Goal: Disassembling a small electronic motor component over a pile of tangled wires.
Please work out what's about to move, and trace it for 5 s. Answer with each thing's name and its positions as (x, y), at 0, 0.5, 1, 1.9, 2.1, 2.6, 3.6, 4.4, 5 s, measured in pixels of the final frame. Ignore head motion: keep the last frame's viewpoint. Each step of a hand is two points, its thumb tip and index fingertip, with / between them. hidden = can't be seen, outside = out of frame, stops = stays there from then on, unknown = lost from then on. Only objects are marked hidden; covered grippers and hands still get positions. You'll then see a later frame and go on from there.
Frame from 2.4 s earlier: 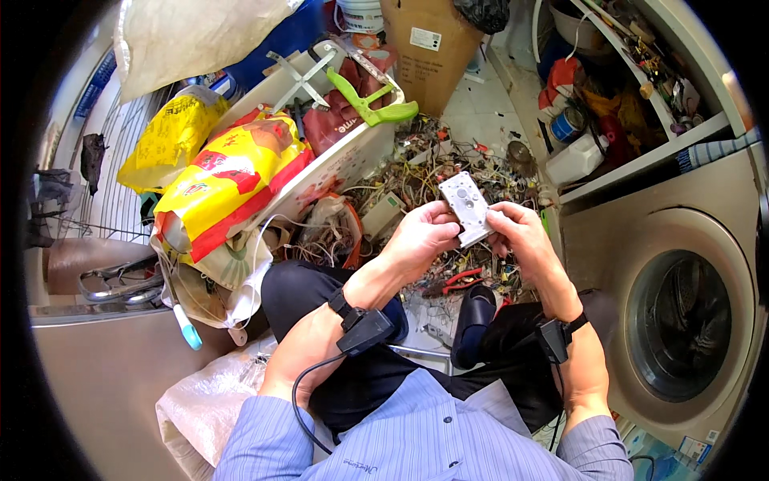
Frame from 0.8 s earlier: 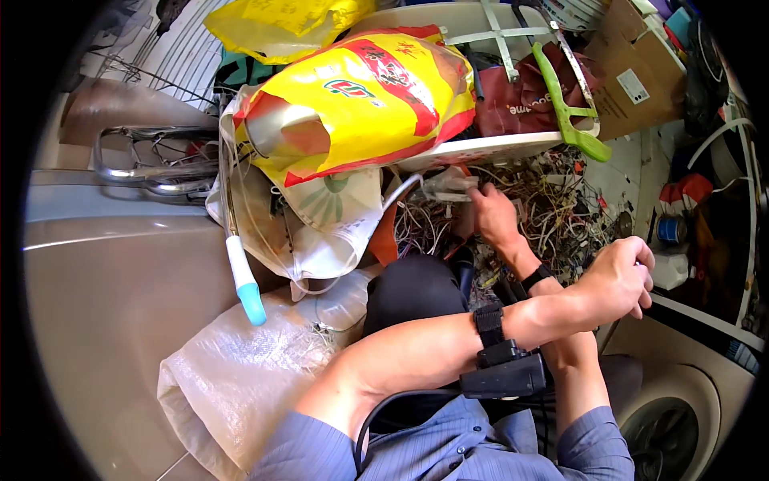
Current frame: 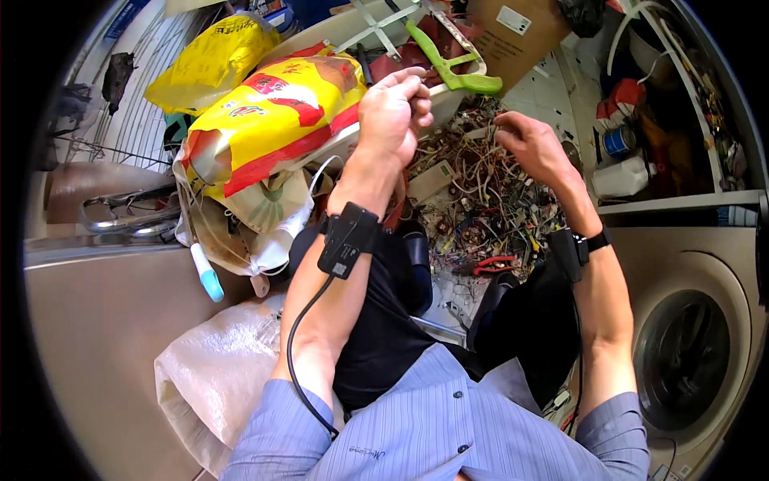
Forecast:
small metal motor component: hidden hidden hidden hidden hidden hidden hidden (479, 211) (502, 211)
left hand: (412, 74)/(425, 71) (442, 166)/(447, 158) (436, 242)/(434, 240) (445, 237)/(441, 235) (450, 230)/(442, 230) (457, 209)/(466, 203) (460, 197)/(458, 199) (475, 211)/(475, 197) (501, 210)/(504, 205)
right hand: (500, 134)/(501, 121) (540, 175)/(543, 167) (575, 212)/(584, 204) (598, 266)/(609, 247) (590, 241)/(594, 224) (596, 262)/(595, 228) (590, 263)/(589, 230) (591, 242)/(600, 230) (571, 225)/(573, 214)

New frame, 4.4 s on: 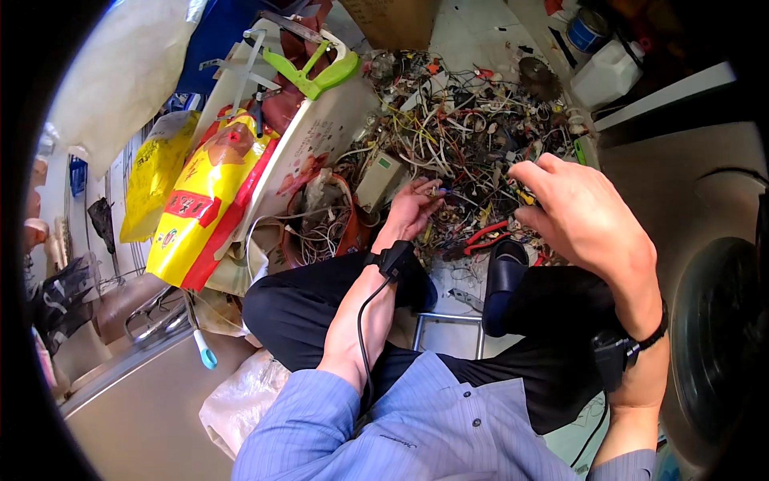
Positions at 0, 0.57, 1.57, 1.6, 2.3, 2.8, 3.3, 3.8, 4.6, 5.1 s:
small metal motor component: (435, 191) (442, 191) (441, 155) (441, 155) (404, 142) (426, 167) (429, 170) (433, 157) (451, 151) (453, 160)
left hand: (428, 195)/(427, 176) (440, 190)/(442, 182) (439, 178)/(444, 147) (440, 178)/(446, 147) (401, 152)/(404, 133) (416, 165)/(425, 149) (427, 164)/(434, 160) (422, 158)/(434, 162) (406, 164)/(414, 170) (396, 170)/(403, 180)
right hand: (532, 211)/(540, 189) (503, 191)/(501, 174) (453, 158)/(452, 172) (454, 159)/(452, 173) (436, 179)/(437, 188) (452, 142)/(448, 155) (444, 187)/(444, 161) (440, 176)/(439, 170) (462, 147)/(457, 146) (467, 155)/(466, 147)

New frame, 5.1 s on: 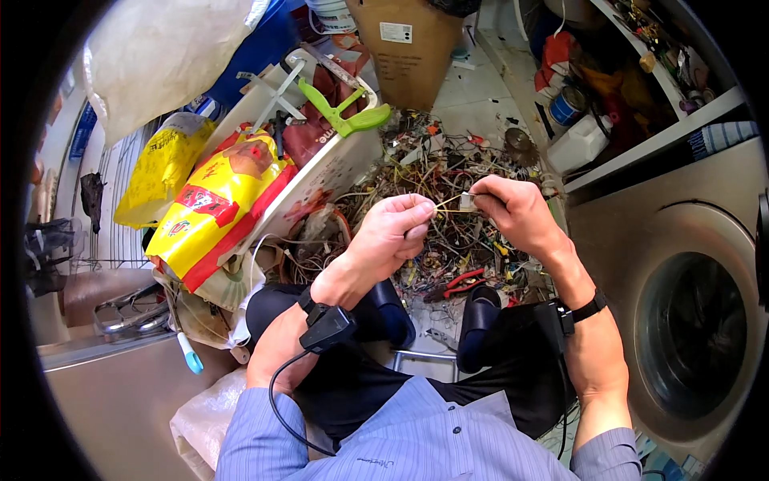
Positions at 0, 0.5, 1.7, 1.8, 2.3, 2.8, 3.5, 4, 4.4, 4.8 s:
small metal motor component: (467, 202) (474, 193) (431, 236) (428, 244) (401, 215) (382, 218) (489, 174) (473, 177) (463, 181) (429, 221)
thin yellow wire: (447, 204) (443, 184) (379, 258) (381, 264) hidden hidden hidden hidden hidden hidden
white woven sack: (210, 418) (210, 418) (210, 418) (210, 418) (210, 418) (271, 447) (222, 428) stops
left hand: (427, 203)/(431, 212) (418, 196)/(425, 202) (354, 276)/(369, 265) (360, 276)/(370, 255) (231, 362)/(245, 361) outside/(203, 466) (401, 269)/(396, 271) (400, 274)/(400, 271) (397, 223)/(407, 234) (382, 182)/(444, 198)
right hand: (479, 199)/(478, 193) (487, 192)/(487, 186) (401, 207)/(396, 222) (398, 221)/(389, 233) (406, 216)/(400, 218) (387, 231)/(387, 234) (504, 164)/(488, 165) (480, 171)/(467, 173) (464, 184)/(464, 174) (430, 232)/(422, 200)

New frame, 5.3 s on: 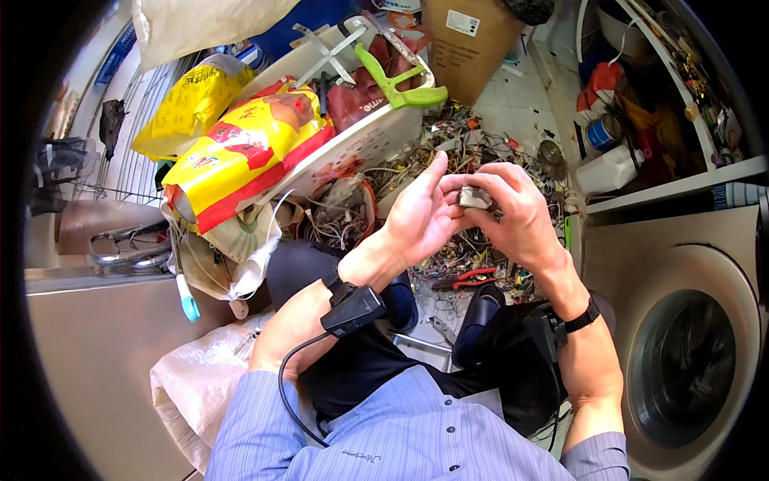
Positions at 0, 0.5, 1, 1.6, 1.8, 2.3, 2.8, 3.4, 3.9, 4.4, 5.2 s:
small metal motor component: (475, 197) (469, 190) (473, 184) (470, 192) (474, 192) (476, 188) (485, 172) (433, 174) hidden hidden (516, 221)
left hand: (433, 155)/(482, 177) (457, 200)/(470, 180) (465, 206)/(474, 180) (462, 191)/(466, 179) (454, 187)/(463, 179) (453, 183)/(465, 177) (466, 192)/(473, 189) (415, 177)/(419, 175) (406, 184)/(406, 186) (428, 286)/(425, 287) (422, 271)/(421, 269)
right hand: (475, 209)/(476, 177) (478, 202)/(479, 180) (489, 188)/(488, 187) (483, 183)/(477, 195) (488, 180)/(480, 191) (495, 175)/(484, 186) (504, 161)/(489, 168) (434, 164)/(429, 154) (464, 174)/(466, 166) (506, 204)/(515, 203) (523, 229)/(525, 221)

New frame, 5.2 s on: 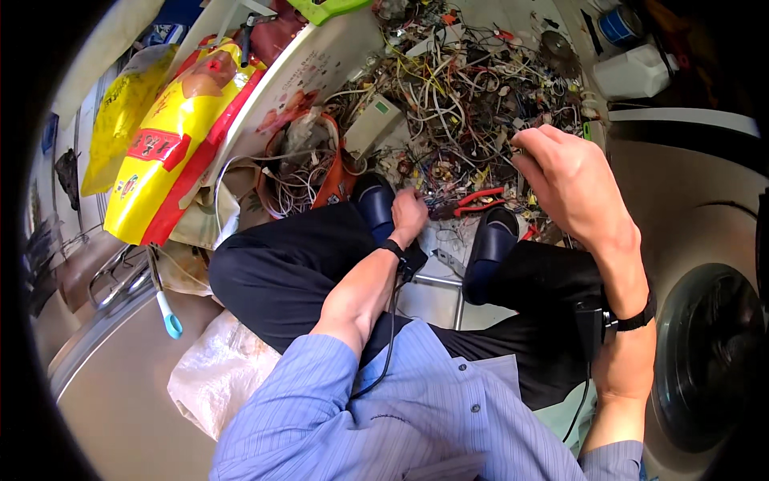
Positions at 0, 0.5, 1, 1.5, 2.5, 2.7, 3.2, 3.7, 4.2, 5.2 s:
small metal motor component: (517, 149) (526, 158) (528, 163) (530, 168) (521, 177) (524, 177) (524, 178) (526, 183) (524, 183) hidden
left hand: (420, 199)/(419, 196) (411, 171)/(403, 157) (430, 183)/(426, 183) (443, 168)/(449, 153) (446, 182)/(442, 176) (448, 184)/(440, 178) (433, 125)/(413, 126) (443, 125)/(443, 117) (479, 144)/(470, 126) (444, 84)/(422, 65)
right hand: (528, 160)/(529, 148) (536, 171)/(535, 154) (539, 174)/(537, 157) (537, 179)/(548, 175) (535, 185)/(544, 185) (538, 187)/(547, 186) (536, 187)/(544, 186) (538, 191)/(547, 192) (538, 192)/(545, 189) (540, 210)/(536, 200)

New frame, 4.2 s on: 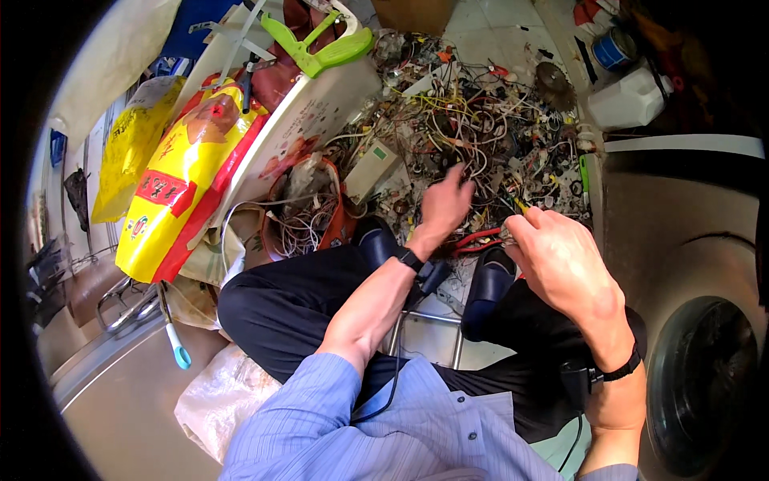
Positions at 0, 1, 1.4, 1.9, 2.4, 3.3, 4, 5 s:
bunch of tangled white and yellow wires: (442, 132) (442, 132) (470, 109) (512, 113) (535, 124) stops
gray motor frame assembly: hidden hidden hidden hidden (442, 171) (442, 184) (435, 197) (407, 162)
left hand: (468, 186)/(460, 167) (433, 125)/(411, 106) (443, 118)/(437, 101) (489, 93)/(472, 90) (423, 175)/(426, 167) (433, 200)/(419, 193) (397, 218)/(436, 200) (353, 163)/(404, 155)
right hand: (519, 244)/(526, 240) (521, 262)/(517, 252) (511, 265)/(510, 258) (533, 256)/(532, 252) (526, 256)/(525, 252) (533, 231)/(535, 225) (513, 177)/(497, 138) (509, 90)/(500, 88)

